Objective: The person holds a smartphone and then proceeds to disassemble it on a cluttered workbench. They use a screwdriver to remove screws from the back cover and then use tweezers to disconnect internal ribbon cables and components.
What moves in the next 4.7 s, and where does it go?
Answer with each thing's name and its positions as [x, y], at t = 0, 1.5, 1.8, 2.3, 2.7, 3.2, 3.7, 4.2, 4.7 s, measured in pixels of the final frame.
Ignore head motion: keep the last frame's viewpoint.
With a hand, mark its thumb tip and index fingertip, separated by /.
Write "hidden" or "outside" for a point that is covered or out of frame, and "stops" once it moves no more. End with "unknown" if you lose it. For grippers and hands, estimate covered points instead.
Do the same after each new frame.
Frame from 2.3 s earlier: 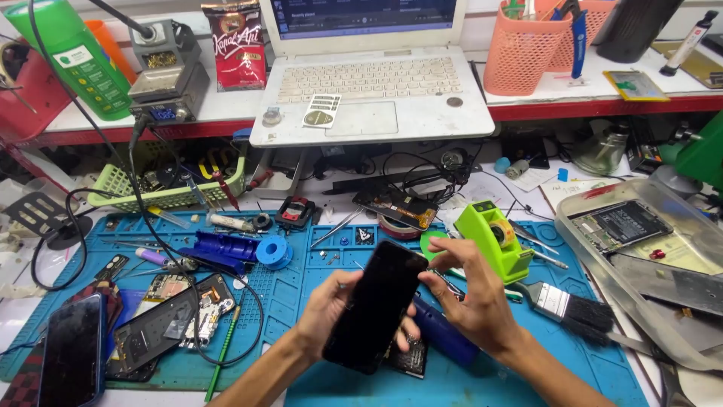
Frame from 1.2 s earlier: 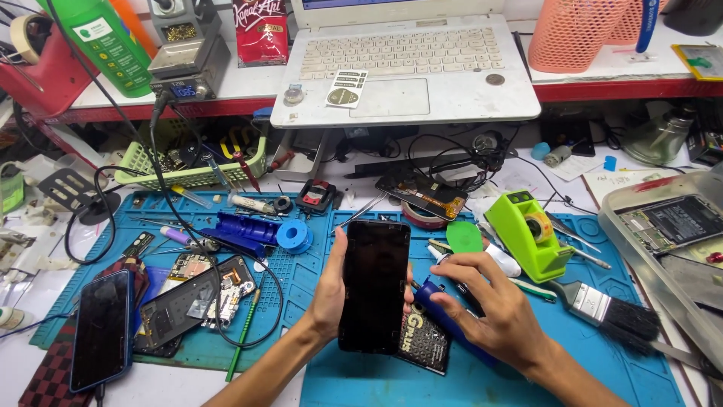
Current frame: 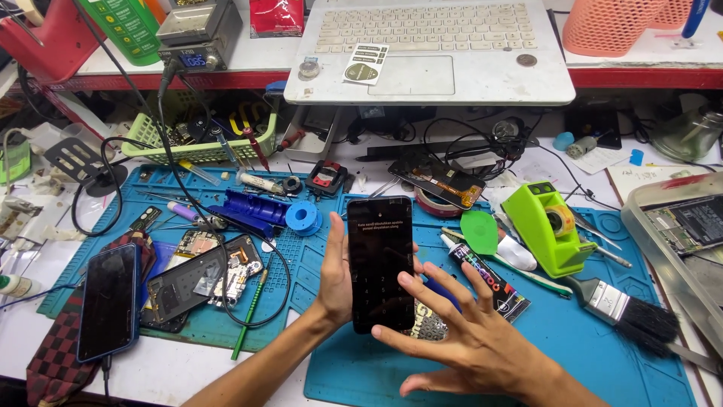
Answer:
black smartphone: [381, 266] [393, 274] [393, 275] [394, 275] [392, 273] [394, 276] [391, 274] [397, 279] [563, 284]
left hand: [332, 215]/[415, 246] [350, 227]/[427, 250] [350, 226]/[427, 252] [350, 227]/[414, 227] [347, 224]/[422, 240] [350, 225]/[416, 229] [351, 222]/[422, 236] [361, 223]/[425, 231] [519, 241]/[588, 249]
right hand: [396, 396]/[374, 331] [400, 364]/[402, 285] [400, 365]/[406, 295] [393, 376]/[384, 307] [403, 360]/[415, 305] [396, 372]/[384, 317] [398, 347]/[398, 284] [406, 310]/[421, 242] [552, 334]/[586, 246]

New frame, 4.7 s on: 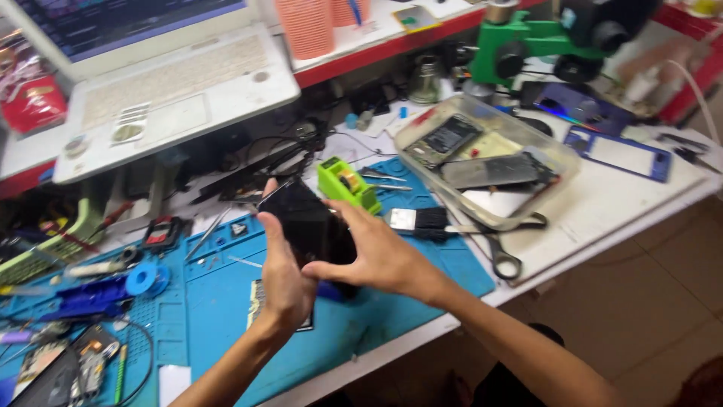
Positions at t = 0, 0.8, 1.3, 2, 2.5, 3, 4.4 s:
black smartphone: [311, 232] [595, 128] [574, 143] [598, 154] stops
left hand: [261, 216]/[323, 198] [547, 97]/[553, 120] [507, 81]/[522, 96] [428, 116]/[437, 112] [435, 214]/[441, 203] [402, 275]/[411, 257] [268, 251]/[277, 244]
right hand: [306, 272]/[320, 196] [604, 158]/[627, 114] [580, 160]/[601, 122] [502, 127]/[498, 115] [526, 135]/[518, 126] [506, 141]/[516, 121] [277, 264]/[278, 258]

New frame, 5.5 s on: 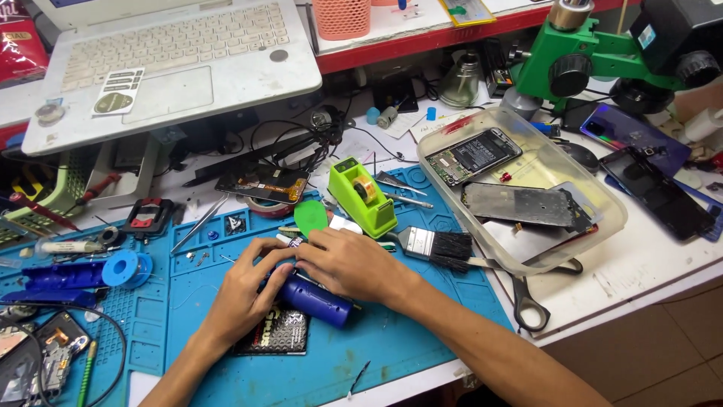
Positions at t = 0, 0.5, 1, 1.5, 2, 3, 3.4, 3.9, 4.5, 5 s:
screen panel with grey metal back: [522, 205] [522, 205] [522, 205] [522, 205] [541, 204] [527, 184] [520, 177] [513, 178] [504, 181] [499, 182]
silver LCD panel with orange flex cable: [531, 240] [531, 240] [531, 240] [531, 240] [531, 240] [531, 240] [545, 227] [564, 223] [582, 208] [582, 208]
left hand: [288, 268]/[298, 254] [280, 265]/[300, 251] [271, 259]/[291, 239] [480, 202]/[483, 180] [494, 229]/[521, 182] [495, 195]/[491, 185] [497, 193]/[492, 186] [496, 183]/[491, 180] [454, 162]/[456, 154] [439, 152]/[443, 134]
right hand: [300, 267]/[299, 255] [297, 262]/[306, 254] [444, 169]/[447, 170] [515, 180]/[501, 170] [539, 167]/[533, 164] [529, 176]/[520, 167] [561, 195]/[549, 191] [558, 206]/[540, 185] [533, 161]/[528, 152] [521, 153]/[515, 142]

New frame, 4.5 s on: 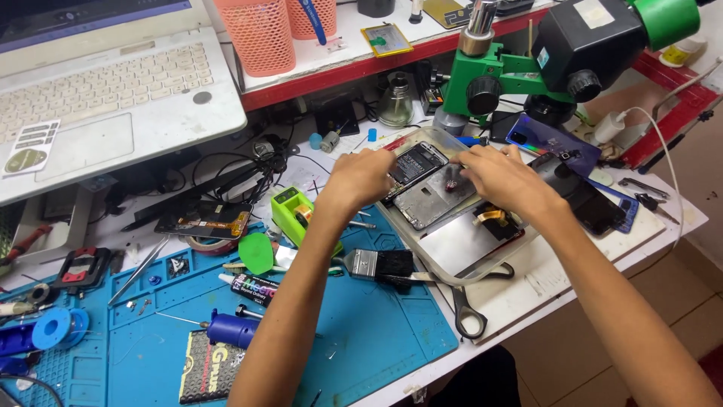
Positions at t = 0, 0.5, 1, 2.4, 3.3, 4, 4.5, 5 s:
screen panel with grey metal back: [438, 196] [435, 195] [438, 200] [446, 188] [470, 180] [484, 175] [481, 169] [492, 166]
silver LCD panel with orange flex cable: [470, 239] [470, 239] [470, 239] [470, 239] [483, 231] [491, 225] [493, 224] [487, 209]
left hand: [390, 182]/[393, 174] [372, 176]/[376, 158] [379, 180]/[383, 160] [481, 267]/[477, 263] [446, 256]/[440, 254] [486, 246]/[488, 226] [483, 263]/[482, 219] [474, 234]/[464, 215]
right hand: [462, 175]/[458, 167] [453, 167]/[448, 157] [456, 166]/[454, 174] [466, 149]/[467, 158] [485, 149]/[481, 153] [513, 147]/[503, 154] [511, 141]/[501, 147] [521, 138]/[511, 144]

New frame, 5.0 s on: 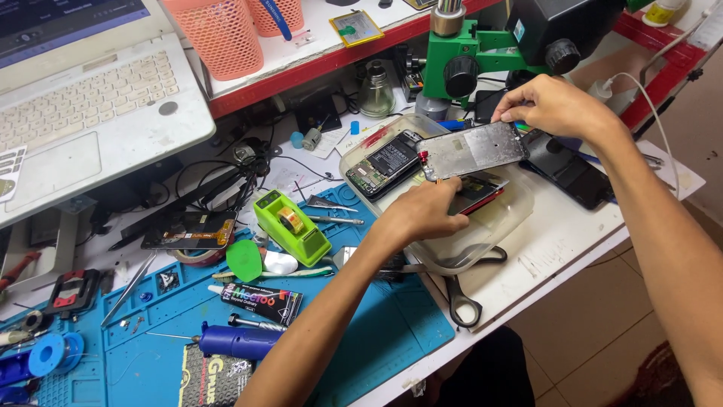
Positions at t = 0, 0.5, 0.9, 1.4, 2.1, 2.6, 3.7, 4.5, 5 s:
screen panel with grey metal back: [471, 149] [468, 156] [461, 189] [462, 206] [463, 212] [449, 226] stops
silver LCD panel with orange flex cable: [471, 194] [468, 209] [463, 228] hidden hidden hidden hidden hidden hidden
left hand: [463, 221]/[452, 201] [448, 247]/[432, 237] [425, 240]/[411, 229] [477, 144]/[467, 143] [458, 150]/[445, 168] [437, 177]/[434, 184] [371, 177]/[375, 149] [365, 186]/[367, 149] [364, 187]/[367, 148]
right hand: [505, 116]/[495, 124] [499, 122]/[493, 129] [477, 146]/[470, 152] [476, 160]/[471, 165] [477, 167]/[471, 173] [459, 180]/[457, 178] [428, 153]/[441, 146] [415, 150]/[432, 139] [417, 129]/[426, 138]

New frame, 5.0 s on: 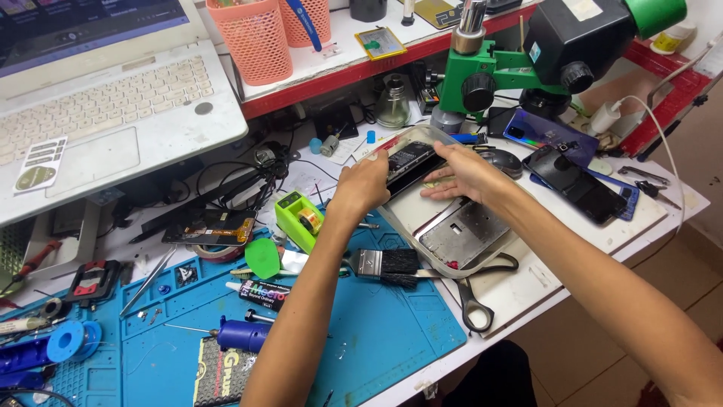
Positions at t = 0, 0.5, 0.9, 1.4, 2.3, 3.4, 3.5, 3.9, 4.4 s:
opened phone with exposed battery: [409, 162] [403, 161] [409, 151] [307, 217] [165, 390] [212, 377] [211, 378] [209, 381] [203, 381]
blue rotary tool: [245, 335] [245, 335] [245, 335] [245, 335] [239, 342] [246, 270] [246, 273] [262, 279] [262, 279]
left hand: [380, 193]/[384, 156] [378, 195]/[383, 157] [400, 150]/[391, 126] [295, 247]/[279, 208] outside/[147, 374] [165, 321]/[174, 313] [176, 332]/[183, 331] [191, 359]/[187, 337] [177, 348]/[182, 337]
right hand: [435, 139]/[441, 149] [420, 146]/[425, 156] [438, 138]/[439, 144] [353, 194]/[355, 194] [239, 365]/[218, 332] [232, 301]/[216, 287] [223, 337]/[209, 319] [217, 368]/[215, 338] [211, 374]/[205, 319]

